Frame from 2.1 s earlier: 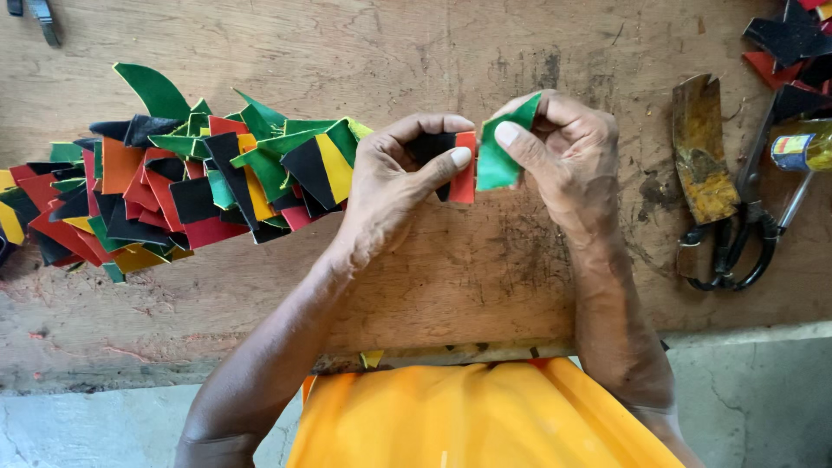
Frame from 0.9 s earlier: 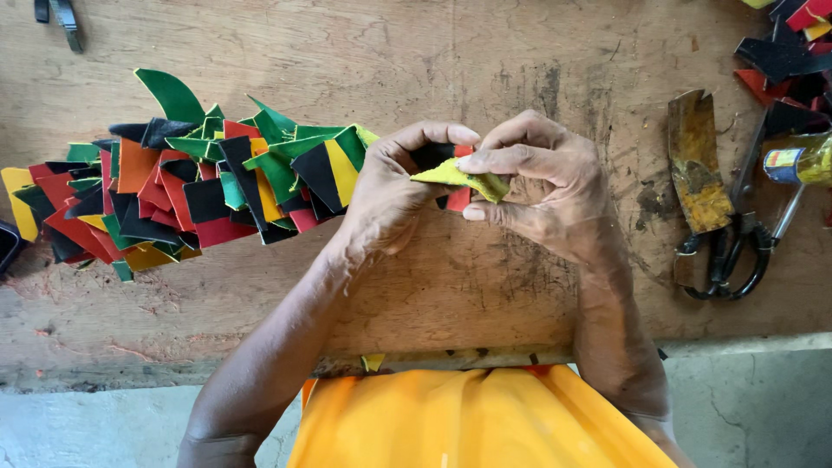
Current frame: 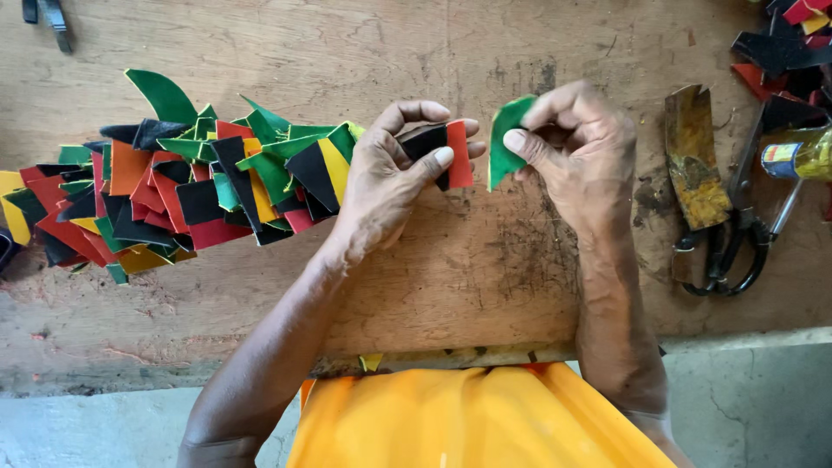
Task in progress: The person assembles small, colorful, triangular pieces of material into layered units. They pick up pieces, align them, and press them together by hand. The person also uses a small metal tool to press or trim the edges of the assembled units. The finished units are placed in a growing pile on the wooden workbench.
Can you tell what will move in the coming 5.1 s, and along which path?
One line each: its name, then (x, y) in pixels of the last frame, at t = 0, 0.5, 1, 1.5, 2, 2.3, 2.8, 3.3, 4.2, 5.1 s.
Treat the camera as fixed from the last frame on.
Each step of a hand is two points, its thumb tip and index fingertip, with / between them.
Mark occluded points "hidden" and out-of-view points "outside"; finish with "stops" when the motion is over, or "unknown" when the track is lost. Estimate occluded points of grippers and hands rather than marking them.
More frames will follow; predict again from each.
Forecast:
green leather piece: (507, 140) (496, 138) (488, 138) (481, 139) (484, 142) (482, 139) (482, 141) (488, 161) (490, 167) (493, 178)
black and red leather piece: (442, 151) (441, 149) (440, 150) (437, 149) (439, 144) (438, 141) (439, 143) (442, 157) (441, 161) (443, 171)
left hand: (450, 149)/(443, 115) (406, 110)/(434, 97) (375, 102)/(435, 99) (372, 99)/(430, 95) (443, 144)/(431, 87) (442, 139)/(426, 83) (442, 138)/(425, 83) (456, 147)/(450, 122) (456, 149)/(449, 127) (462, 157)/(455, 130)
right hand: (509, 125)/(526, 117) (493, 181)/(495, 113) (486, 176)/(492, 109) (494, 173)/(490, 117) (480, 167)/(486, 117) (481, 166)/(489, 116) (485, 167)/(493, 120) (483, 143)/(487, 118) (487, 146)/(491, 121) (485, 150)/(488, 135)

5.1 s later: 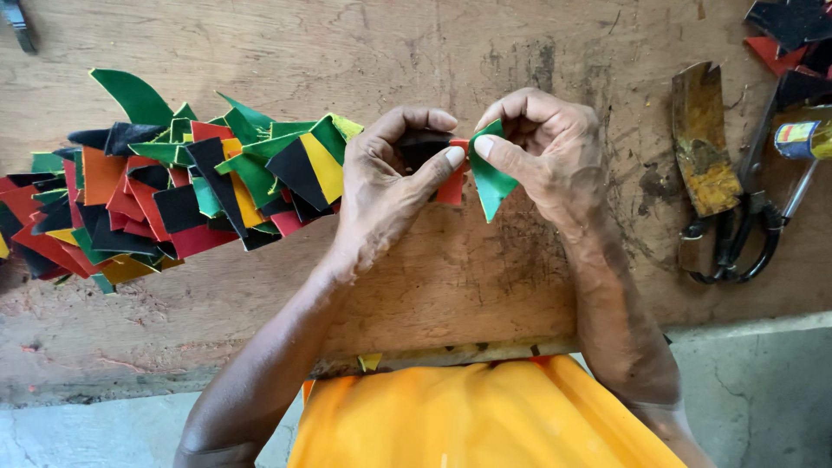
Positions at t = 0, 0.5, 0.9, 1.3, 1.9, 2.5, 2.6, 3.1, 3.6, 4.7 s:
green leather piece: (491, 173) (495, 178) (497, 158) (496, 154) (490, 155) (487, 156) (487, 156) (484, 162) (471, 175) (481, 154)
left hand: (459, 151)/(451, 123) (471, 159)/(466, 134) (458, 148)/(446, 110) (462, 152)/(452, 115) (460, 153)/(450, 119) (459, 153)/(449, 114) (459, 153)/(450, 117) (458, 156)/(458, 131) (454, 146)/(456, 144) (454, 157)/(438, 108)
right hand: (482, 143)/(486, 128) (481, 142)/(484, 132) (495, 152)/(491, 131) (495, 144)/(498, 123) (488, 145)/(491, 124) (482, 144)/(486, 125) (482, 144)/(486, 125) (476, 150)/(482, 135) (468, 159)/(474, 139) (474, 154)/(467, 141)

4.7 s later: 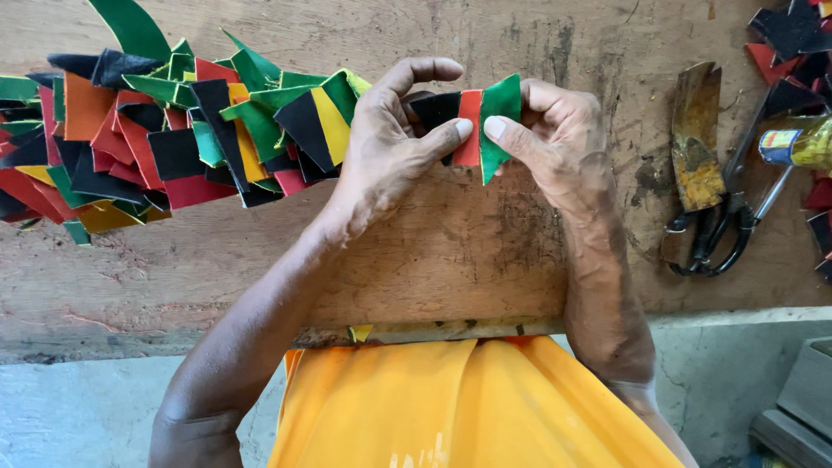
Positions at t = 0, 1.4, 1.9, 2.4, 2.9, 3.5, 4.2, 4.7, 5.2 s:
green leather piece: (498, 124) (501, 116) (503, 110) (502, 107) (504, 107) (507, 105) (507, 101) (506, 105) (515, 91)
black and red leather piece: (454, 121) (454, 111) (456, 106) (454, 103) (456, 103) (461, 101) (456, 98) (453, 103) (465, 82)
left hand: (469, 125)/(457, 68) (465, 127)/(463, 102) (466, 121)/(465, 92) (465, 123)/(464, 81) (470, 129)/(468, 85) (471, 125)/(467, 78) (475, 136)/(478, 86) (471, 138)/(475, 95) (473, 112)/(473, 77)
right hand: (492, 123)/(484, 108) (494, 132)/(487, 110) (488, 145)/(480, 112) (492, 142)/(480, 126) (494, 144)/(482, 128) (491, 136)/(488, 108) (500, 138)/(485, 113) (496, 141)/(485, 125) (503, 127)/(493, 115)

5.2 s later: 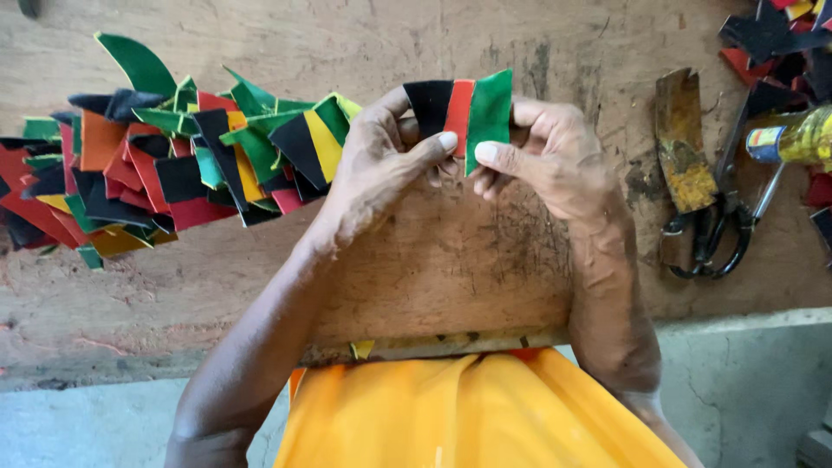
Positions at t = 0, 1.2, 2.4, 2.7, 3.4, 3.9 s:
green leather piece: (489, 117) (490, 107) (485, 140) (505, 130) (525, 131) (514, 119)
black and red leather piece: (443, 112) (444, 102) (442, 133) (464, 135) (484, 136) (486, 135)
small flat black tool: hidden (580, 114) (580, 114) (571, 117) (556, 121) (585, 111)
left hand: (452, 139)/(451, 107) (455, 126)/(465, 108) (457, 133)/(458, 106) (453, 114)/(465, 99) (465, 146)/(472, 119) (468, 158)/(486, 130)
right hand: (480, 150)/(471, 140) (490, 136)/(481, 153) (483, 130)/(473, 139) (501, 121)/(494, 130) (557, 89)/(568, 73) (574, 116)/(596, 116)

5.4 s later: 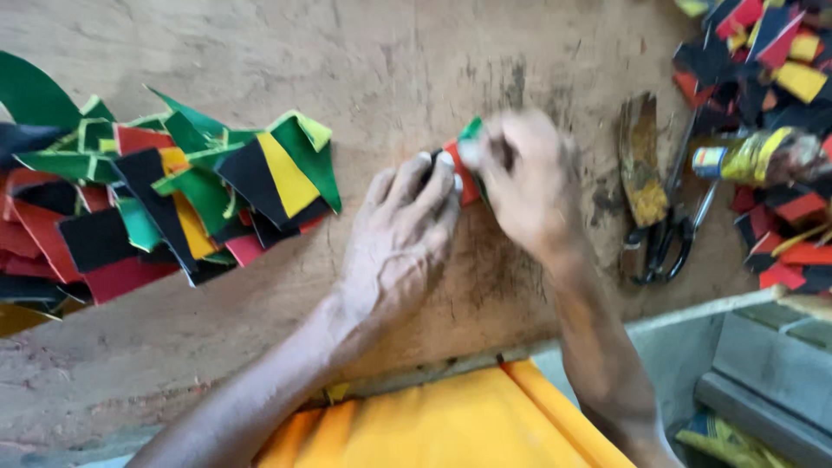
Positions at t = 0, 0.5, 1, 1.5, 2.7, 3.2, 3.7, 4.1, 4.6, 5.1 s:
green leather piece: (471, 135) (473, 164) (466, 130) (476, 150) (484, 162) (475, 139) (473, 135) (472, 132) (488, 162) (478, 169)
small flat black tool: hidden (459, 83) hidden hidden (471, 199) (456, 171) (438, 136) (464, 106) (493, 72) (499, 60)
left hand: (436, 231)/(447, 181) (435, 222)/(449, 174) (435, 223)/(447, 176) (437, 226)/(449, 182) (408, 236)/(426, 188) (417, 241)/(435, 188) (409, 241)/(433, 185) (411, 237)/(434, 186) (420, 237)/(443, 191) (433, 237)/(430, 167)
right hand: (472, 138)/(480, 128) (455, 83)/(465, 79) (463, 147)/(482, 155) (483, 181)/(484, 181) (476, 211)/(493, 209) (443, 165)/(461, 170) (443, 146)/(462, 156) (446, 160)/(461, 164) (500, 61)/(516, 65) (482, 174)/(497, 160)

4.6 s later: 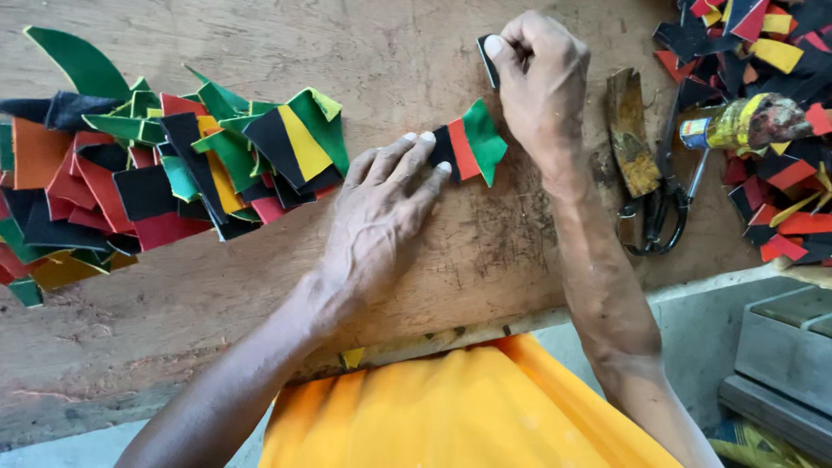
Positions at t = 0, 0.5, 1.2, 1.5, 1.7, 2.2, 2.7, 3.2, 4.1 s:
green leather piece: (484, 138) (475, 147) (460, 183) (554, 110) (432, 154) (336, 107) (296, 146) (293, 177) (228, 240)
black and red leather piece: (452, 151) (446, 161) (434, 210) (507, 108) (409, 196) (337, 155) (308, 188) (305, 221) (246, 295)
pile of multicolored joined leather pieces: (138, 173) (138, 173) (138, 173) (138, 173) (138, 173) (138, 173) (138, 173) (138, 173) (44, 240)
left hand: (421, 210)/(442, 166) (433, 210)/(429, 141) (434, 180)/(434, 161) (449, 199)/(445, 179) (456, 222)/(456, 194) (434, 220)/(451, 181) (144, 280)/outside (27, 251)/outside (151, 324)/outside
right hand: (495, 48)/(510, 51) (479, 151)/(493, 138) (478, 187)/(477, 165) (550, 120)/(560, 114) (450, 146)/(440, 133) (346, 143)/(329, 71) (311, 203)/(269, 112) (319, 228)/(227, 134) (254, 284)/(160, 192)

